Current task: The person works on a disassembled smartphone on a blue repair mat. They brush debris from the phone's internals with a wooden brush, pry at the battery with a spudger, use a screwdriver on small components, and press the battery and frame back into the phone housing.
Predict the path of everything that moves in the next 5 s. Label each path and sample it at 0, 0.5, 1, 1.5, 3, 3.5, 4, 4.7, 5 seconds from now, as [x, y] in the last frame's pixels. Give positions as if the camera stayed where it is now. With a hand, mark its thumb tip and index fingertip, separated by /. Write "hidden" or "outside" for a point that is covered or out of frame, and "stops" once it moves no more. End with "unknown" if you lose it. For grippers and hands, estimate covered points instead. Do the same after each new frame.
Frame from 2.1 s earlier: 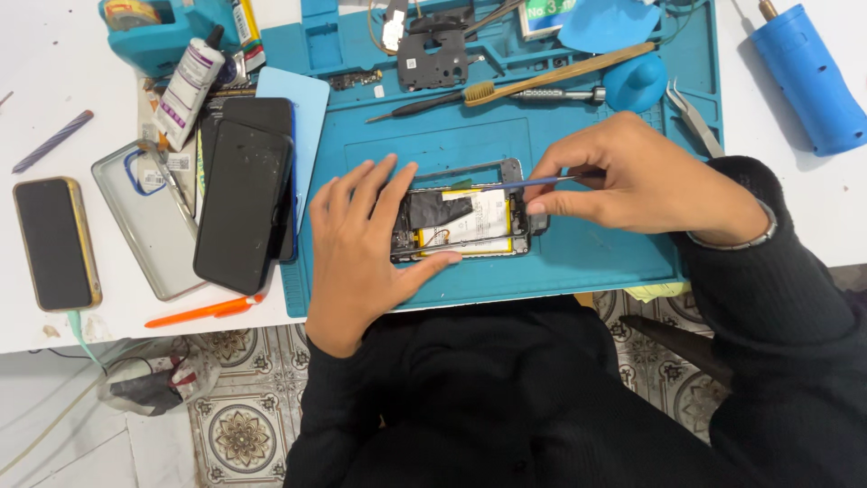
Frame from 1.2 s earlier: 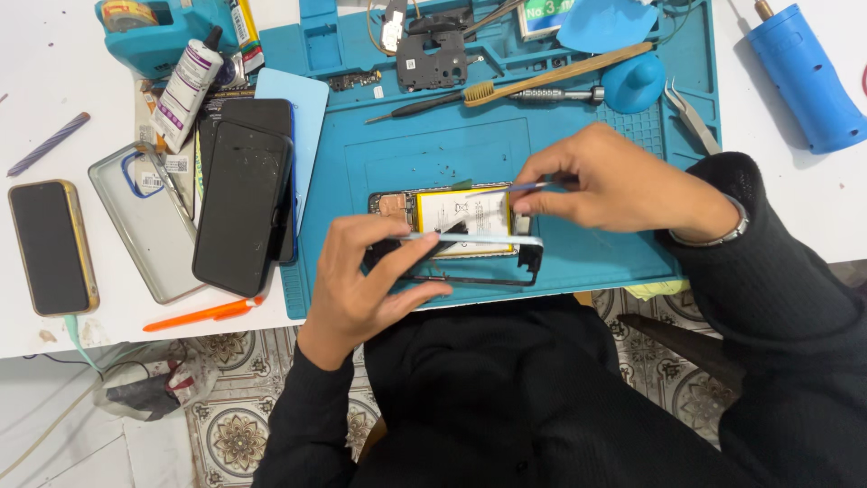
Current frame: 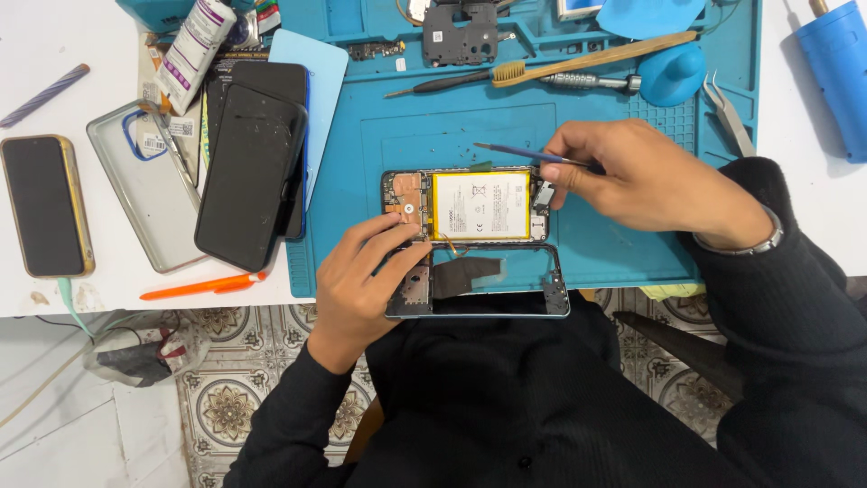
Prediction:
thin blue spudger: [539, 156] [538, 173] [535, 185] [524, 195] [568, 91] [401, 233] [544, 123] [521, 132] [550, 129]
black phone with cracked screen: [249, 178] [249, 178] [249, 178] [249, 178] [249, 178] [251, 151] [242, 154] [243, 164] [243, 164]
left hand: [421, 266]/[424, 242] [429, 304]/[425, 239] [457, 310]/[427, 236] [451, 326]/[438, 237] [408, 192]/[394, 103] outside outside [526, 50]/[503, 47] [530, 152]/[497, 135]
right hand: [546, 175]/[553, 175] [540, 191]/[540, 185] [531, 208]/[524, 191] [530, 222]/[522, 189] [566, 106]/[570, 102] [418, 241]/[365, 170] [548, 204]/[589, 140] [536, 209]/[560, 152] [571, 216]/[597, 152]

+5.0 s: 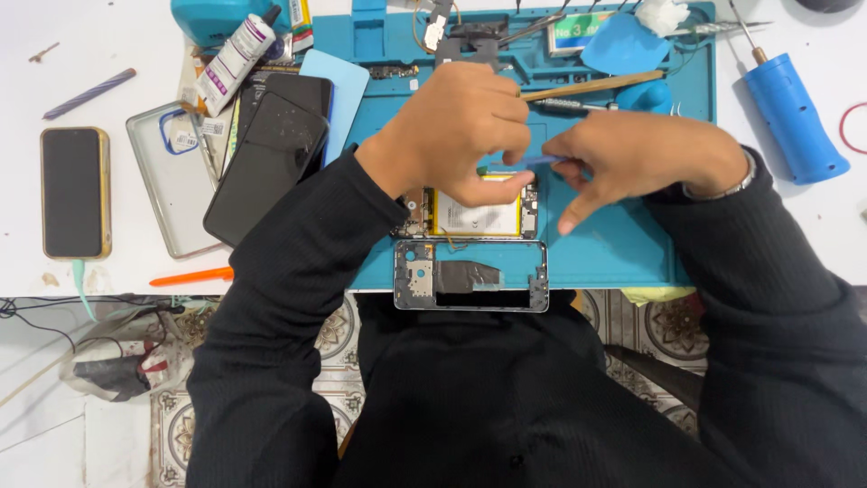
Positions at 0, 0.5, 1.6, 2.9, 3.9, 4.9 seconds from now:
thin blue spudger: [542, 161] [558, 143] [554, 139] [555, 102] [559, 107] [570, 53]
left hand: [524, 176]/[495, 160] [521, 246]/[510, 205] [520, 240]/[507, 225] [543, 228]/[526, 198] [545, 229]/[537, 205] [489, 52]/[462, 44]
right hand: [560, 239]/[584, 183] [563, 214]/[606, 161] [548, 188]/[601, 162] [553, 137]/[560, 89] [553, 140]/[563, 95] [589, 61]/[588, 48]

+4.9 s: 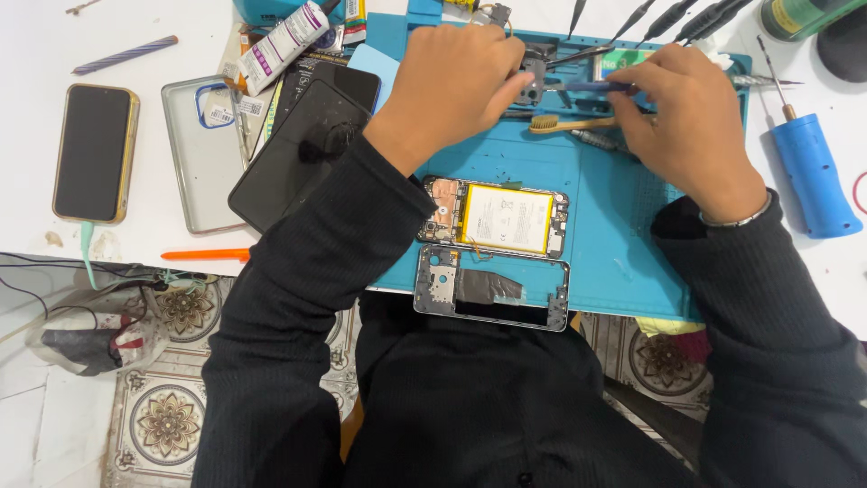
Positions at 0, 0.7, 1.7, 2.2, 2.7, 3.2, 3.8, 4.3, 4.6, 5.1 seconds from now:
thin blue spudger: [603, 87] [632, 81] [620, 90] [620, 93] [619, 94] [619, 94] [595, 86] [610, 97] [600, 93] [599, 85]
wooden toothbrush: [607, 122] [607, 122] [607, 122] [607, 122] [607, 122] [607, 122] [592, 136] [591, 135] [584, 136] [593, 133]
left hand: [527, 75]/[502, 64] [515, 107]/[510, 60] [513, 110]/[509, 60] [512, 111]/[507, 62] [512, 110]/[507, 62] [514, 111]/[507, 62] [516, 115]/[509, 65] [522, 126]/[513, 100] [530, 113]/[521, 91] [535, 85]/[532, 57]
right hand: [620, 97]/[621, 85] [634, 94]/[634, 83] [629, 104]/[626, 91] [628, 106]/[625, 91] [628, 107]/[624, 90] [625, 107]/[623, 90] [568, 171]/[575, 129] [596, 126]/[623, 102] [594, 124]/[622, 99] [577, 152]/[585, 124]

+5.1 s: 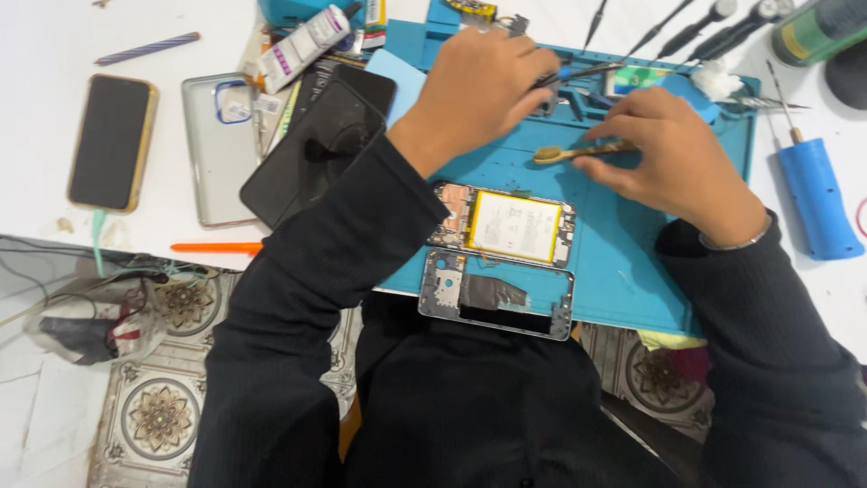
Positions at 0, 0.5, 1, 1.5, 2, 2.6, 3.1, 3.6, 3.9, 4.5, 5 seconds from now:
silver precision screwdriver: [604, 166] [601, 168] [605, 137] [585, 142] [619, 104] [622, 105] [617, 107] [616, 124] [653, 112] [640, 119] [628, 117]
black plastic board cover: [545, 89] [540, 98] [545, 99] [542, 103] [531, 102] [530, 102] hidden hidden hidden hidden [523, 92]
left hand: [548, 98]/[547, 71] [546, 132]/[539, 96] [539, 108]/[535, 97] [544, 87]/[539, 80] [542, 120]/[536, 108] [537, 122]/[531, 114] [535, 127]/[531, 118] [550, 155]/[538, 141] [572, 148]/[560, 123] [550, 142]/[528, 120] [416, 335]/[438, 292]
right hand: [587, 165]/[595, 139] [621, 187]/[643, 164] [614, 149]/[620, 130] [596, 148]/[597, 130] [627, 107]/[631, 98] [625, 111]/[629, 99] [618, 112]/[623, 97] [605, 121]/[618, 119] [636, 100]/[649, 104] [627, 101]/[637, 99] [602, 116]/[617, 106]

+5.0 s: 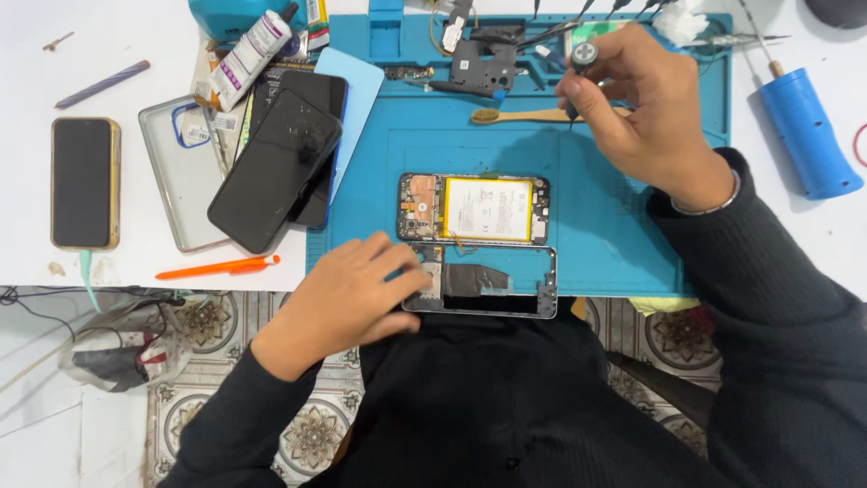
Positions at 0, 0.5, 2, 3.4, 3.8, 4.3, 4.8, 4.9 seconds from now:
opened smartphone with yellow-edged battery: [474, 209] [474, 209] [471, 210] [471, 217] [466, 217] [447, 176] [374, 140] [368, 142]
phone midframe with black film: [478, 281] [469, 213] [471, 212] [472, 218] [465, 214] [446, 176] [374, 140] [368, 141]
silver precision screwdriver: [577, 81] [567, 71] [542, 152] [531, 171] [522, 168] [567, 107] [563, 115] [554, 123]
left hand: [413, 331]/[427, 285] [408, 208]/[403, 184] [440, 254]/[413, 163] [437, 264]/[416, 176] [437, 256]/[413, 174] [406, 187]/[400, 165] [306, 159]/[328, 146] [298, 160]/[321, 146]
right hand: [570, 81]/[584, 68] [562, 85]/[578, 66] [535, 213]/[559, 171] [541, 265]/[551, 174] [533, 260]/[534, 180] [539, 129]/[558, 126] [560, 106]/[543, 123] [551, 127]/[539, 130]

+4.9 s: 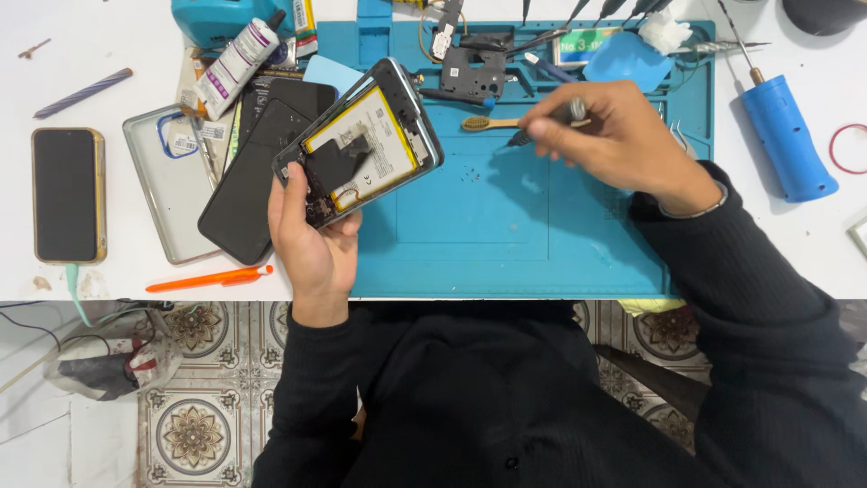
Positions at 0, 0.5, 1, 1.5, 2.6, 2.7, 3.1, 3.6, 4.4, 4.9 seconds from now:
opened smartphone with yellow-edged battery: [358, 146] [359, 143] [360, 145] [410, 154] [430, 157] [431, 156] [434, 157] [439, 161] [434, 156] [440, 159]
phone midframe with black film: [358, 145] [359, 142] [359, 144] [410, 154] [430, 157] [431, 156] [434, 157] [439, 161] [434, 156] [440, 159]
silver precision screwdriver: [545, 125] [532, 156] hidden hidden hidden hidden hidden hidden hidden hidden
left hand: [287, 165]/[310, 151] [289, 164]/[311, 151] [287, 163]/[311, 153] [340, 175]/[355, 160] [440, 210]/[364, 154] [441, 209]/[368, 158] [439, 210]/[371, 161] [448, 219]/[361, 155] [436, 214]/[362, 166] [438, 220]/[367, 165]
right hand: [542, 130]/[529, 132] [529, 172]/[519, 150] [526, 168]/[524, 154] [530, 170]/[518, 157] [523, 140]/[498, 125] [523, 138]/[500, 128] [524, 134]/[508, 127] [529, 136]/[515, 124] [527, 143]/[515, 120] [540, 127]/[524, 117]

